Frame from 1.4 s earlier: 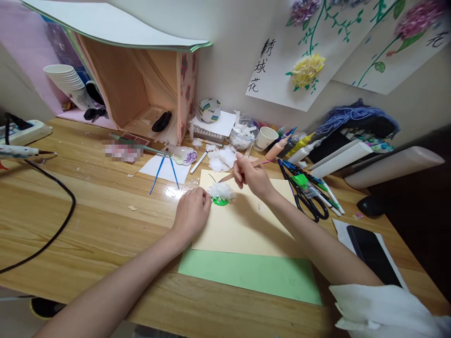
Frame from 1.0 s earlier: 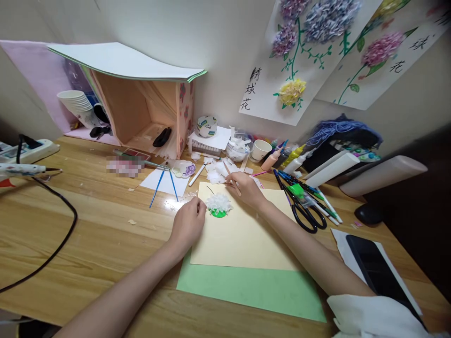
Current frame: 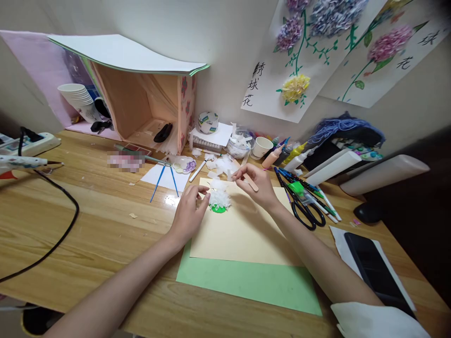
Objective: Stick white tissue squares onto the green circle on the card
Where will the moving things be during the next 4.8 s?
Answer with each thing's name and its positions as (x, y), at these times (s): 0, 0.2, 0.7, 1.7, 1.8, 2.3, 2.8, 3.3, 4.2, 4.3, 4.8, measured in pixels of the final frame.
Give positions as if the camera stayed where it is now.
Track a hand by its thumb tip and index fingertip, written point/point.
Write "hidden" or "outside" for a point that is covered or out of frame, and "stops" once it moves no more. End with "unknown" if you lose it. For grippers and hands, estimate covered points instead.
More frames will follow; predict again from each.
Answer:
wooden-handled craft tool: (245, 176) (239, 191) (233, 204) (230, 205) (229, 205) (229, 205) (224, 192) (224, 201) (231, 174) stops
white tissue square: (229, 171) (217, 191) (209, 207) (211, 208) (211, 208) (211, 208) (211, 206) (211, 206) (211, 203) hidden hidden
left hand: (208, 194)/(209, 190) (211, 191)/(210, 184) (208, 201)/(208, 204) (207, 202)/(208, 204) (208, 202)/(209, 204) (209, 202)/(208, 205) (208, 202)/(208, 205) (208, 202)/(208, 205) (203, 193)/(207, 197) stops
right hand: (237, 180)/(238, 179) (226, 193)/(229, 190) (241, 194)/(234, 215) (228, 193)/(230, 217) (226, 193)/(229, 217) (224, 192)/(230, 216) (219, 174)/(227, 201) (217, 186)/(228, 212) (225, 179)/(227, 182) (222, 185)/(223, 185) (226, 184)/(225, 184)

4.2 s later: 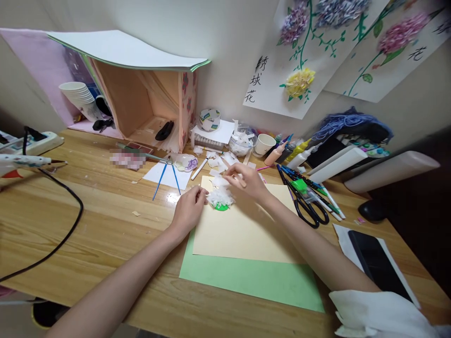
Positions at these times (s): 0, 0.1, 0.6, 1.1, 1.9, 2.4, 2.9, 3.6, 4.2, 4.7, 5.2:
wooden-handled craft tool: (233, 172) (229, 174) (232, 175) (231, 171) (226, 212) (231, 209) (238, 212) (231, 212) (228, 209) (228, 188) (231, 192)
white tissue square: hidden hidden (219, 170) (225, 175) (192, 176) (209, 194) (213, 195) stops
left hand: (205, 190)/(208, 195) (204, 190)/(208, 194) (203, 189)/(207, 193) (203, 188)/(207, 193) (191, 175)/(191, 178) (203, 189)/(202, 192) (210, 194)/(209, 194) (211, 193)/(208, 195) (211, 192)/(208, 194) (209, 191)/(211, 188) (209, 192)/(210, 192)
right hand: (227, 176)/(229, 180) (224, 182)/(224, 182) (228, 182)/(227, 182) (230, 175)/(228, 177) (227, 213)/(225, 222) (230, 210)/(229, 220) (241, 211)/(236, 223) (231, 210)/(231, 222) (228, 205)/(228, 219) (226, 172)/(228, 198) (232, 178)/(233, 204)

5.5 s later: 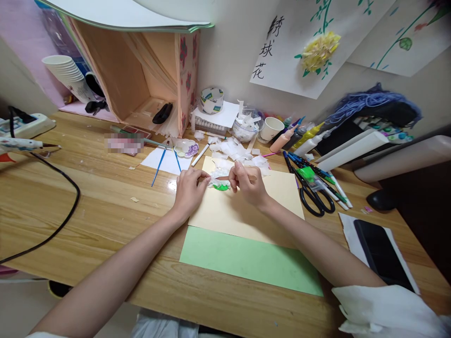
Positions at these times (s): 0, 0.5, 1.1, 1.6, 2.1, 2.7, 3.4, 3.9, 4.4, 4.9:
wooden-handled craft tool: (234, 178) (234, 179) (232, 178) (231, 177) (232, 178) (241, 177) (229, 187) (232, 181) (263, 155) (240, 164)
right hand: (235, 162)/(235, 190) (236, 163)/(237, 191) (230, 162)/(232, 190) (231, 161)/(234, 189) (229, 162)/(234, 189) (244, 161)/(243, 189) (229, 173)/(234, 197) (232, 165)/(235, 191) (255, 150)/(251, 163) (237, 168)/(235, 170)

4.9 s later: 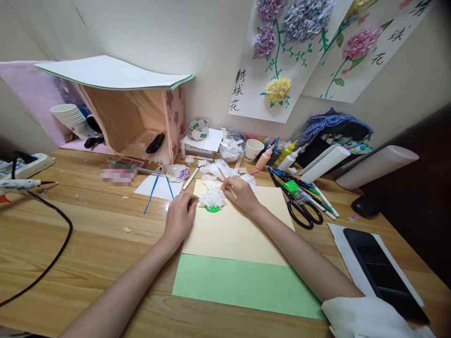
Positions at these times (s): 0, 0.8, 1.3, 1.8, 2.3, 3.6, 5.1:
wooden-handled craft tool: (228, 185) (233, 189) (231, 206) (226, 208) (224, 207) (223, 199) (241, 191)
cream card with green circle and tissue flower: (239, 221) (239, 221) (239, 221) (239, 221) (239, 221) (239, 221) (245, 229)
white tissue square: (221, 184) (213, 200) (211, 209) (208, 210) (208, 208) (208, 202) hidden
left hand: (196, 202)/(199, 201) (209, 207)/(209, 209) (209, 212)/(208, 214) (203, 208)/(203, 209) (203, 205)/(202, 208) (203, 206)/(202, 208) (214, 186)/(211, 191)
right hand: (226, 189)/(225, 191) (221, 191)/(224, 194) (229, 192)/(237, 216) (220, 202)/(227, 220) (217, 200)/(225, 218) (219, 184)/(226, 209) (261, 172)/(253, 193)

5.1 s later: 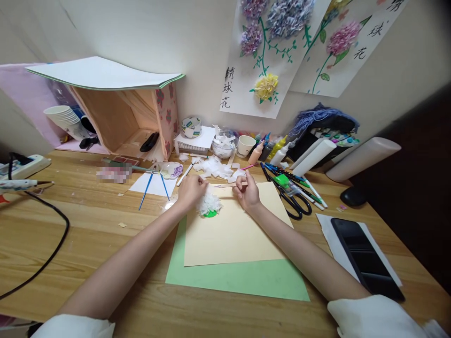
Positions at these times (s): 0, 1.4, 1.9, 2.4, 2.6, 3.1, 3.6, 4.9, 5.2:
wooden-handled craft tool: (231, 186) (228, 204) (223, 194) (230, 187) (225, 195) (222, 197) (227, 186) (220, 200) (216, 208)
left hand: (207, 182)/(204, 187) (201, 200)/(199, 203) (194, 198)/(195, 203) (194, 198)/(195, 203) (194, 198)/(196, 203) (194, 198)/(196, 203) (194, 198)/(196, 204) (211, 214)/(204, 209) (210, 218)/(207, 218)
right hand: (250, 167)/(243, 187) (227, 191)/(235, 215) (214, 179)/(224, 202) (221, 171)/(231, 195) (216, 181)/(228, 206) (213, 181)/(225, 205) (221, 167)/(229, 189) (218, 208)/(218, 208) (215, 218)/(215, 222)

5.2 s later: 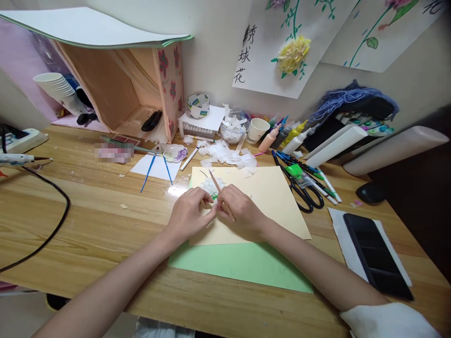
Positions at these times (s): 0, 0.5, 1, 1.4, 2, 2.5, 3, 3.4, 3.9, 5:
wooden-handled craft tool: (222, 195) (220, 199) (221, 200) (224, 196) (231, 216) (229, 214) (226, 200) (230, 197) (228, 194) (259, 196)
left hand: (214, 205)/(211, 205) (211, 206)/(212, 200) (209, 203)/(213, 199) (208, 201)/(208, 203) (205, 198)/(206, 200) (205, 193)/(203, 194) (202, 192)/(200, 193) (203, 196)/(201, 191) (202, 195)/(201, 189) (196, 170)/(196, 166)
right hand: (220, 205)/(220, 209) (218, 209)/(219, 213) (217, 210)/(219, 212) (221, 205)/(224, 209) (229, 213)/(234, 226) (226, 209)/(231, 223) (224, 186)/(229, 208) (230, 181)/(234, 207) (228, 176)/(231, 202) (276, 178)/(275, 201)

